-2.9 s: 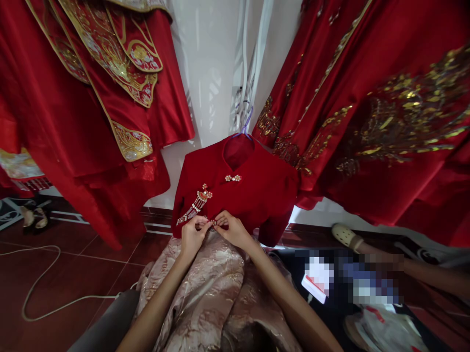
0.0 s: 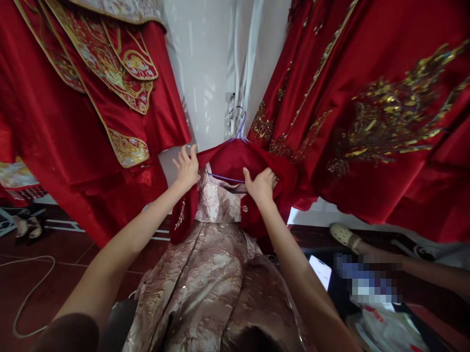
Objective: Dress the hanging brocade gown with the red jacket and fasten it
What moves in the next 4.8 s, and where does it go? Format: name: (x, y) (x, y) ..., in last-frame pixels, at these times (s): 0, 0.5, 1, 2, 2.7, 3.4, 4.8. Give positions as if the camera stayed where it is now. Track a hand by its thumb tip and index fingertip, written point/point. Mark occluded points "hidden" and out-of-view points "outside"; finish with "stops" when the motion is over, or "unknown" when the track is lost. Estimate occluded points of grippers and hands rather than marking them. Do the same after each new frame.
red jacket: (235, 168) (231, 173) (175, 226) stops
purple wire hanger: (238, 137) (236, 146) stops
right hand: (244, 168)/(263, 170) (275, 159)/(286, 173) (280, 164)/(278, 165) (282, 197)/(281, 197) (290, 173)/(288, 171) (276, 158)/(278, 158) (275, 159)/(278, 159)

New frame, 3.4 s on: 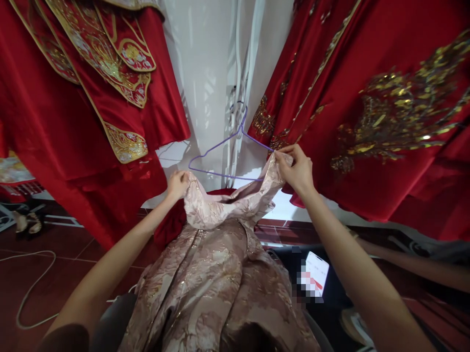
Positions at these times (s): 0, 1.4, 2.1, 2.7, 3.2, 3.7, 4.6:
red jacket: (170, 223) (170, 223) (169, 190) (204, 192) (193, 181) (199, 172) (229, 169)
left hand: (188, 174)/(191, 177) (185, 160)/(188, 163) (187, 149)/(185, 151) (219, 144)/(219, 148) (202, 145)/(204, 152) (200, 145)/(202, 152) (207, 154)/(207, 157)
right hand: (278, 154)/(280, 154) (276, 155)/(279, 156) (278, 154)/(280, 157) (272, 149)/(280, 159) (237, 176)/(232, 175) (246, 163)/(248, 156) (320, 178)/(315, 168)

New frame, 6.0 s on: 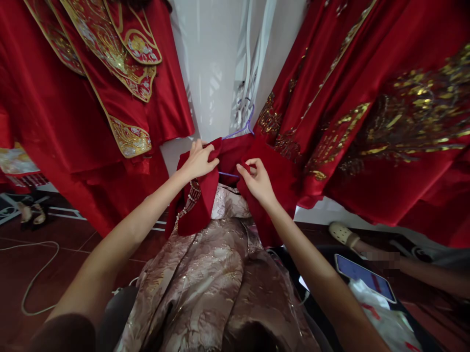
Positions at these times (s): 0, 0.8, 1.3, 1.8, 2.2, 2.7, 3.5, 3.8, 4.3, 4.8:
red jacket: (239, 171) (240, 186) (238, 192) (236, 193) (237, 194) (237, 190) (239, 182) stops
left hand: (217, 161)/(214, 156) (233, 180)/(225, 175) (233, 185)/(234, 182) (234, 185)/(236, 185) (234, 186)/(234, 187) (236, 186)/(238, 182) (227, 197)/(228, 192) (209, 195)/(206, 188) (206, 193)/(204, 189) (207, 190)/(207, 186)
right hand: (240, 165)/(245, 167) (246, 176)/(243, 174) (240, 180)/(238, 175) (241, 183)/(240, 171) (240, 185)/(239, 172) (237, 194)/(247, 176) (278, 181)/(277, 179) (248, 213)/(243, 199) (218, 199)/(217, 193) (212, 188)/(208, 184)

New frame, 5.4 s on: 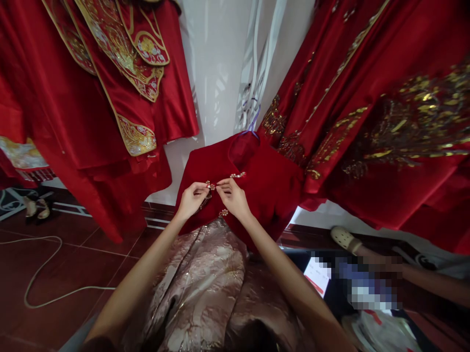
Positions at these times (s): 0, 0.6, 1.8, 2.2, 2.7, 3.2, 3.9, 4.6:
left hand: (209, 192)/(208, 189) (210, 218)/(207, 214) (214, 223)/(213, 218) (214, 223)/(214, 219) (213, 224)/(213, 218) (211, 221)/(209, 218) (216, 223)/(213, 222) (210, 191)/(212, 192)
right hand: (218, 189)/(218, 187) (224, 224)/(226, 220) (219, 221)/(216, 219) (219, 221)/(214, 212) (219, 222)/(214, 213) (242, 202)/(238, 199) (219, 221)/(220, 217) (231, 220)/(228, 218)

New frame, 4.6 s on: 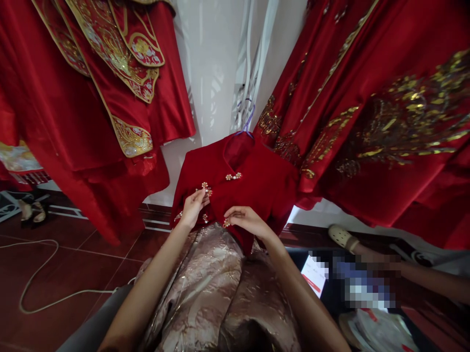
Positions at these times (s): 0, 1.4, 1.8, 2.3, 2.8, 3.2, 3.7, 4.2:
red jacket: (237, 191) (240, 196) (239, 195) (239, 165) (180, 201) (179, 217) stops
pink brocade gown: (217, 286) (217, 286) (217, 286) (217, 286) (219, 274) (220, 265) (220, 263) (217, 272)
purple wire hanger: (245, 129) (245, 129) (245, 129) (245, 129) (245, 136) (245, 143) stops
left hand: (206, 192)/(208, 192) (238, 179)/(239, 181) (222, 166)/(225, 154) (202, 168)/(199, 144) (185, 183)/(183, 187) (199, 153)/(201, 153) (186, 160)/(183, 167) (230, 174)/(231, 179)
right hand: (227, 221)/(224, 218) (251, 203)/(250, 201) (229, 158)/(241, 155) (264, 170)/(276, 171) unknown

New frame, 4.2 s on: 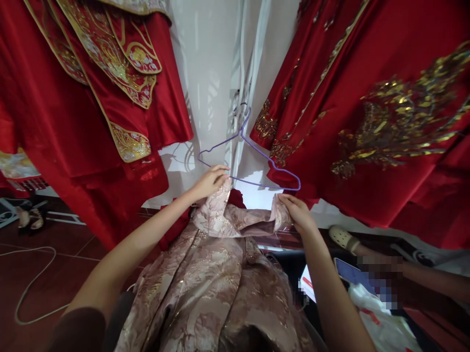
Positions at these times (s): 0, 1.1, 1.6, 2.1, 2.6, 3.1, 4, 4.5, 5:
left hand: (227, 177)/(228, 182) (235, 188)/(232, 194) (242, 190)/(238, 195) (231, 187)/(226, 193) (238, 190)/(234, 196) (245, 188)/(241, 196) (182, 165)/(184, 169) (176, 158)/(179, 161) (171, 163)/(174, 168)
right hand: (279, 197)/(277, 197) (294, 172)/(293, 171) (291, 164)/(288, 167) (299, 235)/(291, 223) (278, 173)/(275, 170) (268, 171)/(267, 161) (281, 157)/(281, 164) stops

